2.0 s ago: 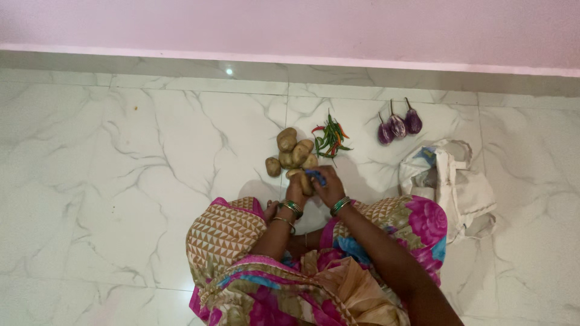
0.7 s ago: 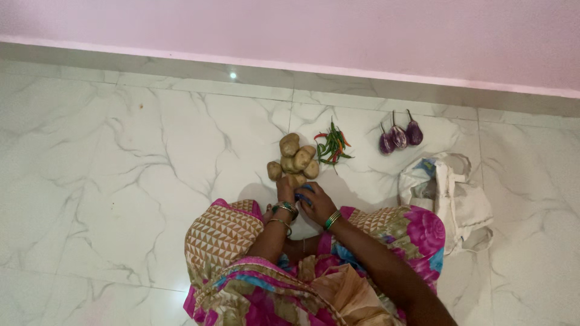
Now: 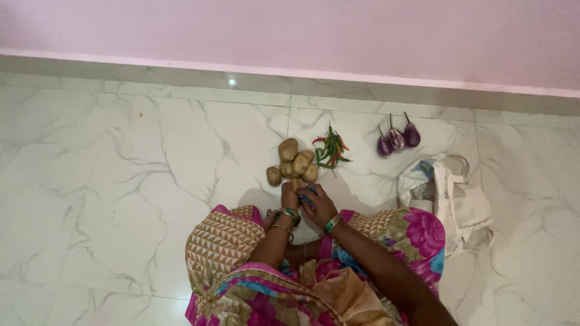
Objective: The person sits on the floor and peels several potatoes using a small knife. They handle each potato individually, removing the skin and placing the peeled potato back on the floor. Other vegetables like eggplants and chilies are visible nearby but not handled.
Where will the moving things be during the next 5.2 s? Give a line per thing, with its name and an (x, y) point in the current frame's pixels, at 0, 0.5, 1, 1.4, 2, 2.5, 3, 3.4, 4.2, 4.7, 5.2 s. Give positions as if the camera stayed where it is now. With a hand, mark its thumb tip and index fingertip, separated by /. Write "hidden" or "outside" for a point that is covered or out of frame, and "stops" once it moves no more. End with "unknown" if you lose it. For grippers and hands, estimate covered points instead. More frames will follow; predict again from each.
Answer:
small blue-handled knife: (305, 199) (308, 194) (313, 187) (318, 183) (318, 185) (317, 182) (311, 188) (302, 197) (316, 186) (312, 189) (304, 197)
left hand: (291, 176)/(296, 175) (296, 179)/(303, 184) (300, 179)/(302, 177) (304, 182)/(304, 181) (305, 181)/(306, 182) (304, 181)/(308, 184) (303, 180)/(303, 180) (294, 172)/(296, 176) (299, 178)/(306, 180) (288, 175)/(299, 176) (282, 176)/(296, 178)
right hand: (304, 204)/(300, 192) (305, 197)/(303, 188) (311, 189)/(309, 180) (317, 187)/(314, 177) (316, 187)/(315, 177) (316, 185)/(314, 174) (311, 192)/(307, 181) (302, 203)/(298, 192) (313, 187)/(313, 177) (309, 192)/(308, 182) (302, 200)/(299, 189)

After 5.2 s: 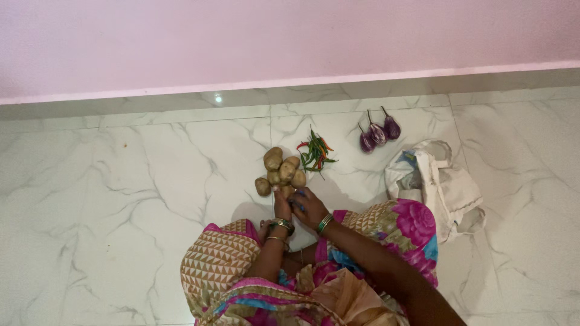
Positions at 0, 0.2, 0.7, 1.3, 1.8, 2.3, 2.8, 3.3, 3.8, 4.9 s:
brown potato: (287, 193) (297, 197) (296, 197) (304, 197) (297, 196) (290, 192) (283, 193) stops
small blue-handled knife: (296, 203) (307, 190) (307, 191) (311, 185) (306, 190) (300, 198) (295, 206) (295, 204) stops
left hand: (273, 185)/(287, 186) (288, 184)/(299, 186) (286, 183)/(297, 184) (298, 187)/(305, 189) (289, 186)/(299, 190) (277, 184)/(291, 185) (269, 185)/(285, 185) (268, 185)/(284, 186) (270, 183)/(291, 185) (280, 178)/(283, 180)
right hand: (294, 207)/(290, 196) (304, 192)/(301, 183) (304, 194)/(302, 185) (308, 188)/(306, 180) (304, 194)/(301, 184) (300, 202)/(295, 191) (295, 210)/(289, 199) (294, 214)/(288, 203) (294, 210)/(289, 198) (295, 207)/(291, 196)

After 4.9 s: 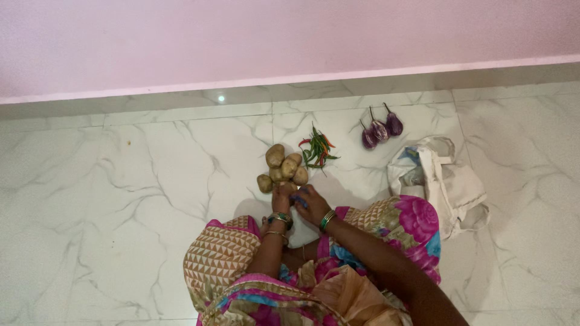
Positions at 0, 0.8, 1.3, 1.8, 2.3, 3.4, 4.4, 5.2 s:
brown potato: (287, 190) (289, 190) (286, 192) (294, 195) (305, 197) (302, 196) (292, 195) (304, 195)
small blue-handled knife: (299, 199) (300, 199) (297, 201) (305, 192) (313, 181) (312, 183) (301, 197) (312, 184)
left hand: (282, 176)/(286, 178) (281, 178)/(285, 179) (277, 179)/(288, 180) (287, 182)/(297, 191) (300, 185)/(309, 197) (296, 185)/(305, 195) (286, 182)/(297, 187) (301, 186)/(305, 186)
right hand: (297, 205)/(294, 194) (299, 206)/(294, 195) (296, 206)/(291, 196) (303, 196)/(300, 185) (309, 184)/(309, 176) (308, 185)/(307, 177) (299, 200)/(295, 191) (310, 186)/(307, 178)

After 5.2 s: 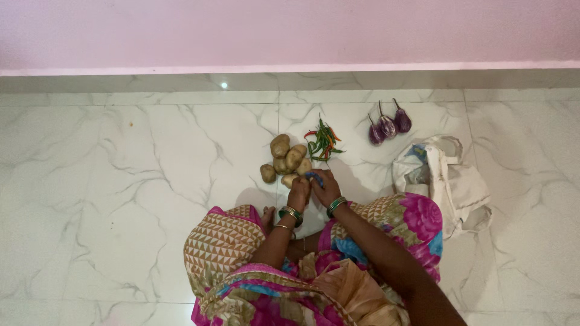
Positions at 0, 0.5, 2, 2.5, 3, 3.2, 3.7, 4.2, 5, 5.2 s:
left hand: (303, 179)/(307, 179) (296, 174)/(298, 171) (292, 174)/(296, 171) (305, 176)/(306, 174) (308, 179)/(309, 175) (297, 176)/(302, 173) (307, 178)/(309, 175) (297, 176)/(301, 178) (305, 178)/(309, 177) (289, 174)/(296, 173)

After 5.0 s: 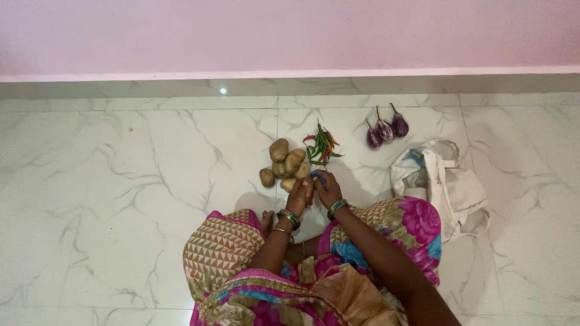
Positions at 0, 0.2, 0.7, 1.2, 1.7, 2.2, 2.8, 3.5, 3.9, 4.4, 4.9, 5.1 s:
brown potato: (308, 187) (297, 189) (309, 187) (301, 188) (290, 184) (289, 185) (288, 187) (286, 184) (302, 187) stops
small blue-handled knife: (319, 177) (307, 187) (320, 176) (313, 184) (301, 194) (300, 196) (299, 198) (299, 197) (314, 183) stops
left hand: (305, 181)/(309, 180) (289, 176)/(296, 176) (308, 181)/(311, 180) (298, 181)/(300, 179) (284, 175)/(289, 175) (283, 177)/(289, 177) (281, 178)/(291, 178) (280, 176)/(290, 178) (296, 177)/(302, 181) (299, 179)/(306, 183) (297, 178)/(307, 181) (288, 176)/(305, 178)
right hand: (315, 178)/(316, 171) (305, 190)/(303, 179) (316, 178)/(316, 172) (309, 185)/(310, 177) (298, 198)/(295, 189) (298, 200)/(296, 190) (299, 200)/(296, 191) (296, 203)/(293, 192) (310, 184)/(310, 176) stops

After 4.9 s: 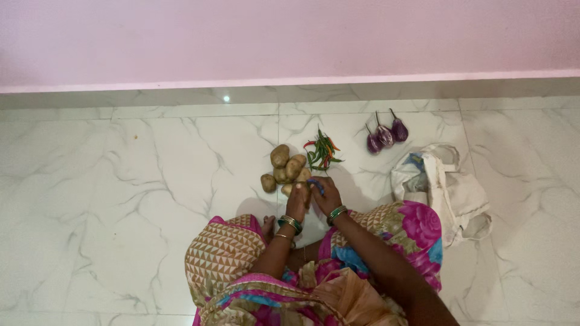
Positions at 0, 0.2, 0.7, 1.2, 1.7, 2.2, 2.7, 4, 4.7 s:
brown potato: (304, 191) (302, 193) (306, 193) (306, 191) (290, 191) (290, 188) (297, 192) (287, 190) (304, 191)
small blue-handled knife: (317, 185) (314, 186) (318, 184) (318, 184) (303, 198) (303, 198) (308, 193) (301, 202) (316, 181)
left hand: (297, 182)/(307, 185) (288, 180)/(305, 183) (300, 185)/(310, 187) (301, 185)/(307, 187) (277, 182)/(295, 184) (276, 180)/(292, 180) (282, 182)/(300, 185) (275, 181)/(291, 180) (296, 181)/(307, 185)
right hand: (313, 186)/(311, 179) (310, 187)/(310, 180) (314, 185)/(313, 178) (314, 184)/(312, 178) (301, 202)/(297, 193) (301, 201)/(297, 193) (306, 196)/(303, 188) (298, 206)/(293, 195) (313, 184)/(312, 176)

